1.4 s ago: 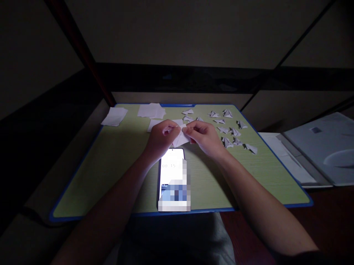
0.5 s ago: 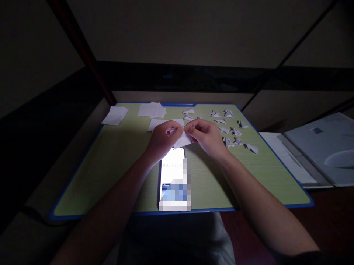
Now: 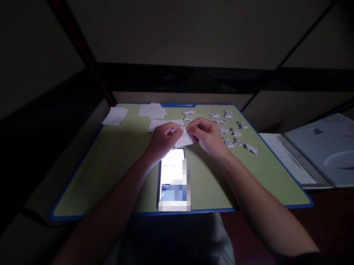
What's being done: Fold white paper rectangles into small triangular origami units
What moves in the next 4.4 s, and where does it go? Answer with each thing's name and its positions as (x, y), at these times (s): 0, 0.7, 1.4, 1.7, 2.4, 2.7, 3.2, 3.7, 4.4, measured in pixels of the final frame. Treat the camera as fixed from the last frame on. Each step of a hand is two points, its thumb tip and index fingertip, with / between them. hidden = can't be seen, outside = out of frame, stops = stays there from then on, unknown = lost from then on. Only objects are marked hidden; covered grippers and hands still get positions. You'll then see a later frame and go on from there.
partly folded white paper: (184, 138) (185, 139) (185, 139) (183, 133) (183, 131) (184, 132) (185, 130) (183, 126) (183, 125)

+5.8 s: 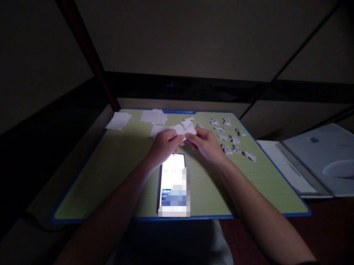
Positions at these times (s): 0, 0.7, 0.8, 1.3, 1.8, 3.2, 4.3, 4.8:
left hand: (184, 138)/(182, 144) (184, 136)/(183, 142) (184, 135)/(182, 142) (182, 134)/(179, 140) (184, 136)/(181, 141) (181, 133)/(178, 137) (183, 135)/(181, 141) (181, 135)/(180, 143)
right hand: (186, 134)/(189, 140) (187, 132)/(188, 140) (185, 134)/(187, 141) (185, 135)/(187, 141) (187, 134)/(189, 139) (183, 138)/(184, 132) (181, 136)/(189, 142) (181, 136)/(188, 143)

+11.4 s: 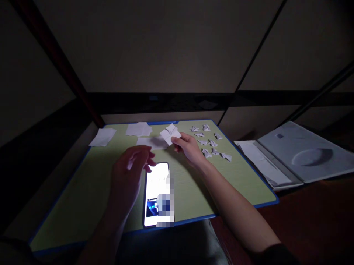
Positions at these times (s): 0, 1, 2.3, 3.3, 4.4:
partly folded white paper: (171, 135) (169, 135) (164, 149) (165, 152) (163, 152)
right hand: (171, 138)/(173, 142) (169, 142)/(174, 143) (167, 145)/(169, 141) (168, 145)/(163, 142) (168, 147)/(162, 142)

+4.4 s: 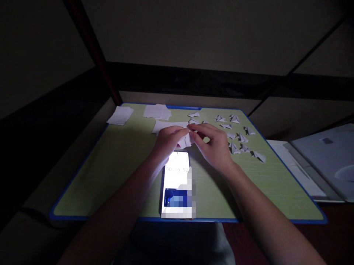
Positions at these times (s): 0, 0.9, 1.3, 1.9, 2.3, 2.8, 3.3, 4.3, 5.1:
right hand: (192, 133)/(186, 127) (193, 133)/(191, 131) (193, 130)/(194, 131) (193, 128)/(196, 132) (193, 129)/(195, 131) (193, 132)/(195, 131) stops

